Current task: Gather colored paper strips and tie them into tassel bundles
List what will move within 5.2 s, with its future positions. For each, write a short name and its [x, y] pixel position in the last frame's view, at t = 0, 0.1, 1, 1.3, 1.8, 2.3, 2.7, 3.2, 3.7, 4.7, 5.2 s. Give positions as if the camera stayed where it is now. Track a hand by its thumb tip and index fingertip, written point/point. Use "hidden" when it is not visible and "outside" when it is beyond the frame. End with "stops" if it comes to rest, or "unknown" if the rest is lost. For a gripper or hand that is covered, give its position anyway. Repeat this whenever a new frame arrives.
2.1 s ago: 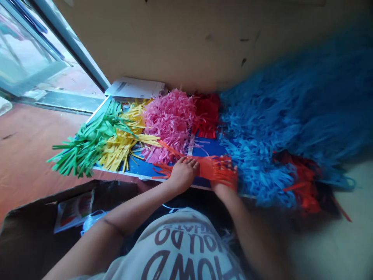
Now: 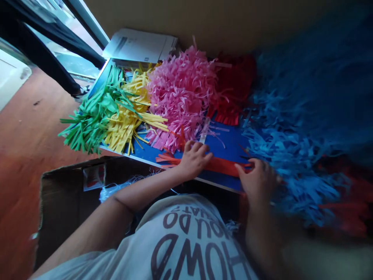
orange fringed paper tassel: [221, 166] [222, 166] [213, 162] [213, 162] [213, 163] [211, 159] [213, 161] [215, 161] [215, 165] stops
left hand: [208, 157]/[207, 156] [211, 163]/[209, 164] [202, 161]/[201, 161] [204, 155]/[198, 159] [205, 162]/[205, 162] [203, 158]/[202, 159] [200, 158]/[198, 157] [204, 161]/[201, 156] [209, 164]/[209, 166] [201, 161]/[195, 162] [208, 166]/[204, 166]
right hand: [235, 164]/[242, 164] [233, 169]/[235, 165] [227, 165]/[228, 168] [226, 161]/[231, 169] [222, 165]/[220, 166] [221, 162]/[221, 165] [229, 162]/[231, 165] [230, 163]/[231, 167] [224, 169]/[220, 168] [227, 167]/[230, 172] [226, 171]/[223, 171]

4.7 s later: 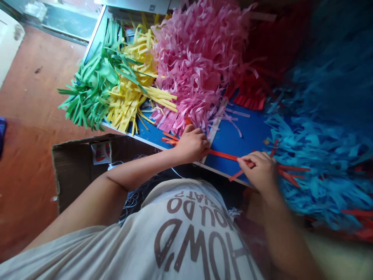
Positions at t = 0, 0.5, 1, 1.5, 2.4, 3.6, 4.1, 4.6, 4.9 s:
orange fringed paper tassel: [223, 155] [225, 155] [227, 154] [225, 154] [229, 156] [215, 211] [220, 197] [221, 190] [220, 179]
left hand: [211, 148]/[204, 149] [218, 155]/[214, 154] [221, 152]/[216, 152] [216, 152]/[214, 152] [217, 153]/[221, 154] [230, 185]/[233, 180] [230, 172]/[229, 170] [222, 162]/[220, 162] [234, 168]/[231, 163]
right hand: [239, 157]/[242, 163] [239, 162]/[235, 162] [233, 155]/[234, 158] [235, 158]/[234, 159] [240, 156]/[244, 158] [235, 188]/[228, 183] [233, 177]/[230, 169] [230, 168]/[224, 164] [234, 170]/[229, 165]

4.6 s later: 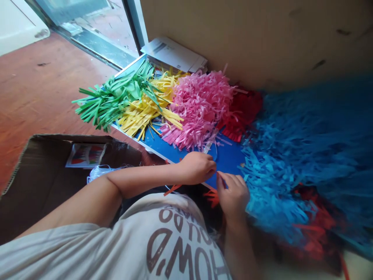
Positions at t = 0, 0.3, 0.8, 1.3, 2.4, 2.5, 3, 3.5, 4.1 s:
orange fringed paper tassel: [211, 194] [212, 183] [211, 191] [211, 177] [195, 179] [191, 179] [192, 178] [215, 171] [211, 173]
left hand: [213, 171]/[211, 172] [223, 173]/[220, 171] [224, 175]/[225, 175] [223, 179]/[224, 174] [218, 155]/[210, 162] [217, 155]/[212, 164] [219, 164]/[215, 166] [221, 172]/[218, 172] [216, 174]/[215, 173]
right hand: [219, 176]/[214, 173] [223, 175]/[219, 173] [225, 178]/[224, 179] [229, 174]/[230, 174] [242, 146]/[241, 143] [242, 145]/[240, 144] [225, 165]/[228, 164] [223, 173]/[226, 173] [222, 176]/[225, 174]

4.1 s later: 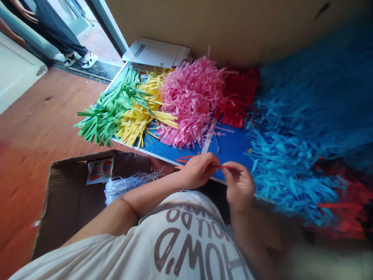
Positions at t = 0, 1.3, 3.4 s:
orange fringed paper tassel: [213, 167] [224, 165] [211, 186]
left hand: [218, 168]/[217, 167] [243, 183]/[244, 184] [225, 185]/[221, 184]
right hand: [225, 169]/[228, 166] [248, 185]/[249, 185] unknown

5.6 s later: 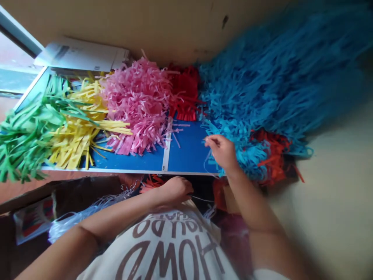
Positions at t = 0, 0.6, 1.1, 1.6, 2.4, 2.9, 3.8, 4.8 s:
orange fringed paper tassel: [153, 184] [154, 185] [155, 185] [155, 187] [167, 196] stops
left hand: [189, 200]/[190, 196] [198, 195]/[203, 193] [197, 198]/[195, 198] [200, 208]/[202, 202] [243, 147]/[235, 146] unknown
right hand: [215, 143]/[213, 140] [244, 148]/[249, 146] [253, 148]/[256, 144] [245, 152]/[245, 151] [252, 144]/[251, 144] [261, 142]/[262, 140] [248, 152]/[246, 155] [243, 154]/[248, 158]

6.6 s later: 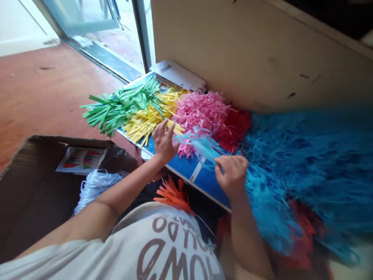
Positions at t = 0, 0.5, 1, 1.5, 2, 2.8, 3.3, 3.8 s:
light blue fringed paper sheet: [203, 147] [214, 163] [198, 153] [215, 175] [215, 178] [218, 178] [224, 179] [221, 175]
left hand: [179, 143]/[178, 131] [213, 156]/[208, 159] [197, 158]/[191, 159] [209, 180]/[210, 181] [205, 185]/[213, 184] [212, 168]/[208, 168] [217, 173]/[214, 176] [214, 172]/[211, 176]
right hand: [219, 165]/[214, 163] [216, 188]/[215, 179] [197, 156]/[193, 150] [244, 209]/[246, 205] [221, 192]/[217, 186] [227, 182]/[227, 188] [231, 184]/[234, 180] [224, 181]/[223, 179]

